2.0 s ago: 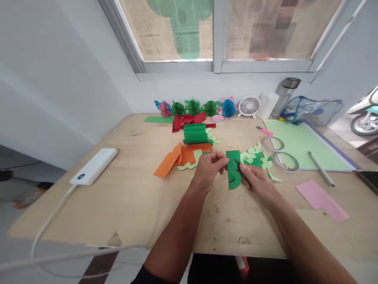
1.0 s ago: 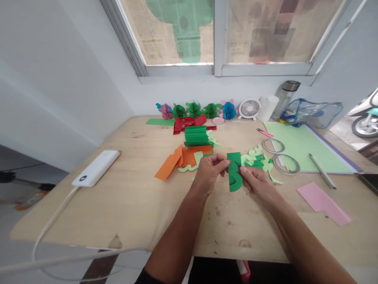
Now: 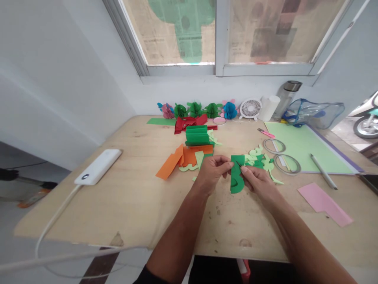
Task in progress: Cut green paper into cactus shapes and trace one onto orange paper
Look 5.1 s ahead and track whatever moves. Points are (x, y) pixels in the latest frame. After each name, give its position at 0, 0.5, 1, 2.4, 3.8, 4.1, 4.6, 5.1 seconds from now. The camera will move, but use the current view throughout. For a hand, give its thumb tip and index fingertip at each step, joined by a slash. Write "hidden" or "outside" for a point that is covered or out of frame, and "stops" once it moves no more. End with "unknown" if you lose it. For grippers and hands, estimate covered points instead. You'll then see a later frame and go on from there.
small black thread snips: (242, 174) (242, 174) (242, 174) (244, 171) (253, 167) (252, 167) (254, 165) (258, 165)
left hand: (237, 162)/(232, 167) (239, 163)/(234, 169) (240, 166)/(235, 172) (239, 169)/(234, 173) (238, 166)/(235, 168) (238, 165)/(234, 168) (239, 165)/(236, 169) (243, 174)/(237, 176)
right hand: (241, 166)/(248, 184) (240, 166)/(246, 184) (240, 167)/(244, 183) (245, 165)/(244, 177) (239, 170)/(245, 176) (238, 172)/(244, 176) (241, 169)/(246, 174) (242, 169)/(251, 174)

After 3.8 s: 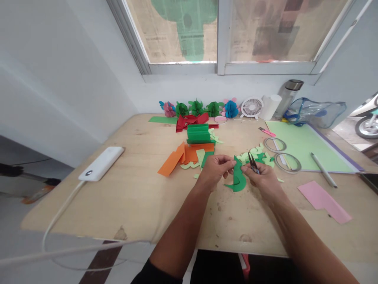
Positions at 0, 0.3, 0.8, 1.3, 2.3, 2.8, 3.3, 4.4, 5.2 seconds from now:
green paper cactus cutout: (239, 174) (238, 175) (241, 175) (244, 173) (238, 159) (238, 160) (238, 164) (227, 150) (230, 153)
small black thread snips: (253, 164) (253, 165) (255, 162) (259, 162) (259, 161) (258, 161) (258, 163) (240, 171) (242, 169)
left hand: (239, 163)/(236, 165) (239, 163)/(235, 165) (240, 162)/(237, 166) (244, 171)/(238, 173) (238, 158)/(234, 161) (240, 160)/(233, 165) (238, 164)/(232, 165) (226, 151)/(225, 155) (230, 153)/(228, 159)
right hand: (240, 167)/(246, 174) (239, 169)/(244, 174) (242, 166)/(246, 172) (243, 166)/(252, 171) (243, 165)/(251, 169) (243, 166)/(250, 170) (243, 169)/(252, 173) (240, 162)/(236, 177) (240, 161)/(236, 173)

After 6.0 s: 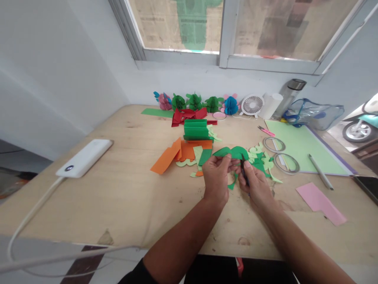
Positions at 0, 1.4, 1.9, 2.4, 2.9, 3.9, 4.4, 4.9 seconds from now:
left hand: (232, 152)/(231, 156) (233, 152)/(230, 158) (234, 152)/(228, 157) (234, 152)/(229, 156) (235, 151)/(230, 155) (234, 152)/(229, 155) (233, 152)/(229, 155) (225, 149)/(221, 152)
right hand: (244, 161)/(237, 174) (244, 162)/(240, 176) (244, 161)/(240, 177) (243, 161)/(240, 178) (243, 161)/(239, 177) (243, 162)/(240, 178) (243, 162)/(240, 180) (240, 168)/(246, 179)

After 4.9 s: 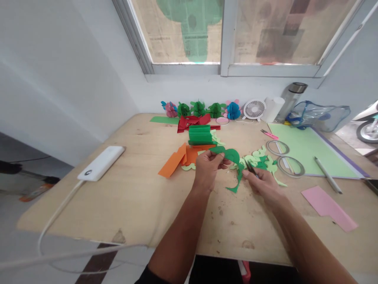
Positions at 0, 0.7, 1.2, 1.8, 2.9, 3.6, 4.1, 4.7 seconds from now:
green paper cactus cutout: (227, 153) (243, 172) (246, 168) (242, 166) (232, 155) stops
small black thread snips: (250, 168) (260, 167) (265, 165) (262, 161) (246, 177) stops
left hand: (226, 153)/(223, 156) (246, 173)/(242, 174) (247, 169)/(242, 173) (242, 166)/(236, 169) (232, 157)/(228, 161) stops
right hand: (241, 171)/(248, 181) (246, 170)/(253, 178) (250, 166)/(255, 174) (256, 162)/(254, 170) (244, 166)/(239, 182) (243, 166)/(239, 181) stops

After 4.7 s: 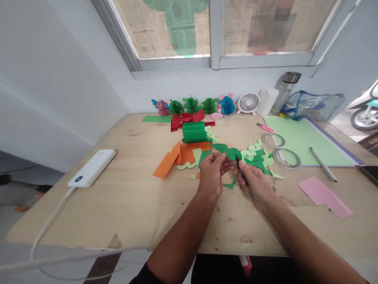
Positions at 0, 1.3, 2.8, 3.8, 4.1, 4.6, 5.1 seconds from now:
green paper cactus cutout: (227, 151) (225, 153) (226, 157) (228, 156) (227, 158) stops
small black thread snips: (242, 171) (235, 167) (234, 169) (235, 168) (233, 169) stops
left hand: (229, 153)/(224, 157) (226, 153)/(220, 158) (226, 159)/(220, 162) (231, 157)/(223, 161) (231, 160)/(221, 163) (232, 162)/(222, 165) (231, 162)/(221, 166)
right hand: (238, 160)/(235, 175) (235, 164)/(235, 180) (233, 169)/(234, 184) (234, 167)/(235, 182) (232, 169)/(235, 184) stops

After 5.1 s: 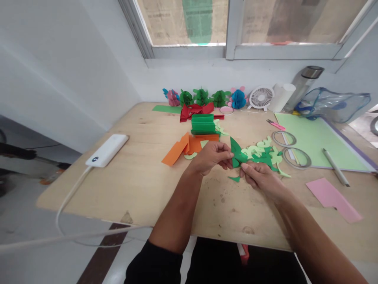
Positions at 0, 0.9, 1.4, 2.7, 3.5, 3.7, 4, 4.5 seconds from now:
green paper cactus cutout: (237, 153) (236, 155) (237, 157) (237, 161) (239, 160) (237, 157) (242, 157) (247, 161)
small black thread snips: (242, 165) (240, 167) (242, 167) (245, 170) (249, 165) (248, 163) (267, 153) (263, 158)
left hand: (241, 155)/(230, 158) (240, 160)/(230, 160) (240, 164)/(230, 163) (239, 169)/(230, 166) (241, 170)/(230, 167) (237, 160)/(229, 161) (243, 157)/(235, 159) (247, 161)/(240, 164)
right hand: (239, 164)/(242, 178) (238, 166)/(241, 181) (240, 169)/(242, 183) (239, 173)/(244, 185) (238, 173)/(243, 184) (243, 171)/(248, 182) (255, 157)/(256, 164) (248, 163)/(253, 169)

